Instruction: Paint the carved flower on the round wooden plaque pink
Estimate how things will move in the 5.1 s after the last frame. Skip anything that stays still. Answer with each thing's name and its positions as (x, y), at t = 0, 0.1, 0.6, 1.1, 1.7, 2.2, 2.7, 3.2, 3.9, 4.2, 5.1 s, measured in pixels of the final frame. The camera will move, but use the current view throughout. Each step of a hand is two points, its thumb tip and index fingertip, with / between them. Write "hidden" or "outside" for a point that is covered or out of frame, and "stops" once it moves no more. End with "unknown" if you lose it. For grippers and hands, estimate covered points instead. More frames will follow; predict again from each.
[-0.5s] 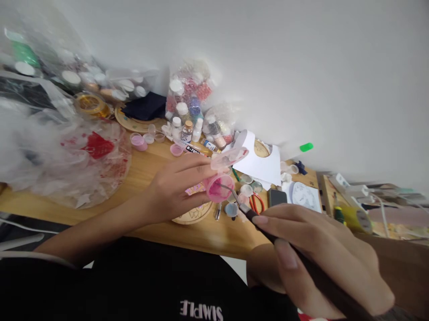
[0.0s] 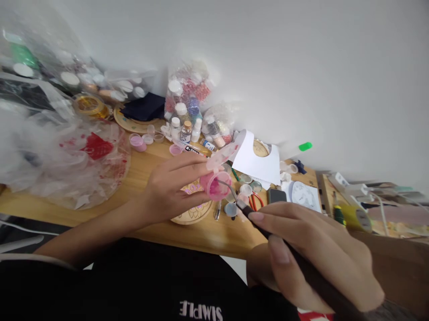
palette knife with dark wooden handle: (292, 252) (292, 255) (287, 256) (288, 263) (290, 254) (271, 252) (272, 250) (274, 250) (269, 249) (270, 243) (263, 242)
left hand: (219, 192)/(223, 177) (218, 190)/(222, 174) (223, 191)/(232, 179) (222, 194)/(230, 185) (219, 193)/(224, 182) (219, 190)/(222, 180) (223, 193)/(228, 179) (221, 190)/(227, 178) (221, 190)/(221, 176) stops
right hand: (265, 227)/(241, 226) (256, 229)/(236, 233) (261, 227)/(237, 225) (250, 228)/(235, 236) (265, 225)/(248, 232) (250, 221)/(230, 228) (254, 219)/(233, 217) (255, 217)/(231, 220) (252, 221)/(233, 220) (253, 218)/(232, 216) (251, 214)/(229, 215)

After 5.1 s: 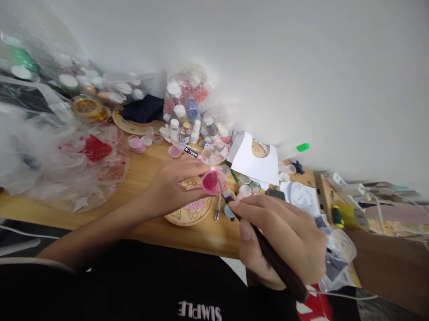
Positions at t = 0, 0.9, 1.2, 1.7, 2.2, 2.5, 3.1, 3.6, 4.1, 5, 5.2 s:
small clear flip-lid pot of pink paint: (214, 182) (214, 179) (214, 177) (213, 179) (214, 178) (212, 178) (212, 179) (212, 179) (212, 179) (210, 177) (206, 177)
palette knife with dark wooden handle: (261, 242) (254, 231) (251, 226) (257, 229) (250, 223) (253, 225) (254, 229) (257, 235) (259, 237) (251, 228) (241, 224)
left hand: (221, 191)/(223, 179) (223, 184)/(219, 176) (221, 180)/(215, 177) (217, 182)/(215, 177) (220, 183)/(216, 180) (218, 181)/(214, 177) (219, 182)/(215, 176) (218, 183)/(214, 176) (218, 183)/(214, 174) (218, 182)/(214, 178) (213, 180)/(211, 175)
right hand: (250, 215)/(228, 215) (245, 209)/(227, 212) (243, 207)/(227, 210) (246, 210)/(231, 213) (242, 209)/(227, 211) (247, 211)/(229, 213) (246, 212)/(228, 212) (247, 213)/(228, 217) (247, 216)/(228, 218) (241, 212)/(224, 213) (234, 205)/(219, 209)

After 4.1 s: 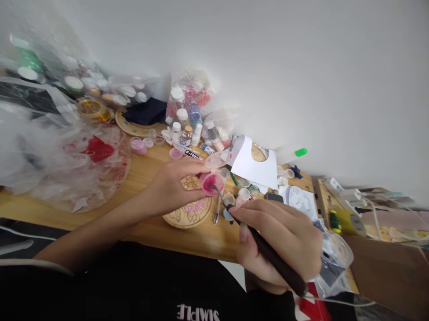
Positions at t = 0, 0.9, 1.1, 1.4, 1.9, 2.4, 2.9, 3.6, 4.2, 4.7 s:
small clear flip-lid pot of pink paint: (212, 183) (211, 181) (207, 180) (191, 178) (184, 177) (187, 184) (187, 184) stops
palette knife with dark wooden handle: (258, 240) (251, 232) (241, 227) (215, 210) (197, 202) (198, 212) (201, 211) (206, 208) stops
left hand: (219, 186)/(215, 178) (219, 185)/(215, 181) (214, 184)/(212, 178) (196, 181)/(196, 176) (185, 180)/(189, 173) (184, 183)/(189, 178) (187, 186)/(190, 180) (187, 186)/(191, 179) (188, 185)/(193, 179) (191, 184)/(192, 178)
right hand: (247, 220)/(229, 221) (241, 216)/(225, 216) (235, 208)/(220, 212) (207, 201)/(199, 206) (191, 193)/(184, 192) (194, 202)/(187, 199) (195, 204)/(187, 200) (197, 202)/(190, 197) stops

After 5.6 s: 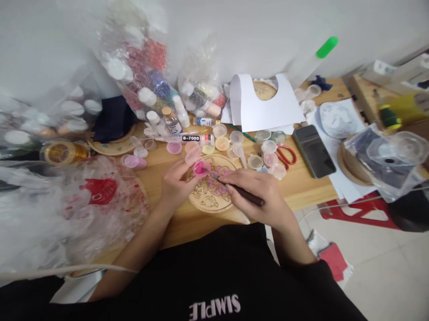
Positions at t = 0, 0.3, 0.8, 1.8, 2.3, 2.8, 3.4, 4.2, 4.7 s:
palette knife with dark wooden handle: (237, 189) (235, 189) (231, 192) (230, 187) (233, 195) (231, 194) (235, 188) (232, 189) (230, 182)

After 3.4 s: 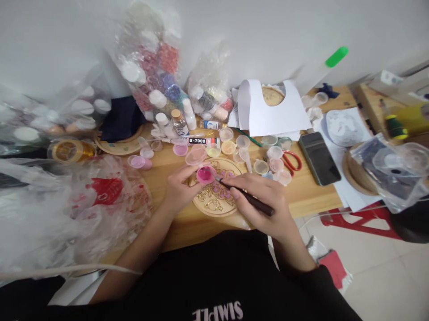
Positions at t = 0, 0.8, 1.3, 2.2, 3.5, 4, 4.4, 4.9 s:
small clear flip-lid pot of pink paint: (206, 174) (204, 171) (204, 170) (201, 161) (202, 166) (203, 168) stops
palette knife with dark wooden handle: (244, 194) (241, 195) (238, 187) (227, 181) (228, 188) stops
left hand: (209, 178)/(209, 166) (208, 174)/(206, 163) (208, 174)/(207, 163) (203, 164)/(205, 155) (203, 167)/(207, 158) (201, 168)/(207, 160) (202, 168)/(208, 160) (202, 167)/(211, 157)
right hand: (232, 191)/(220, 189) (228, 192)/(216, 189) (227, 187)/(215, 183) (220, 179)/(207, 173) (220, 184)/(208, 182) (218, 184)/(206, 182) (221, 184)/(211, 184) (222, 184)/(210, 183)

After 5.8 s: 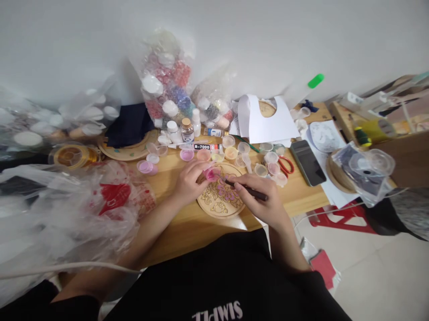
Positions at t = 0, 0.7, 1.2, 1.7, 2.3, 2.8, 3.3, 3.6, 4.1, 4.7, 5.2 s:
right hand: (233, 185)/(223, 183) (232, 188)/(221, 184) (232, 188)/(221, 184) (233, 188)/(222, 184) (234, 188)/(224, 184) (234, 188)/(223, 184) (232, 188)/(221, 184) (233, 184)/(220, 180) (234, 177)/(223, 183) (231, 182)/(220, 188) (238, 175)/(224, 179)

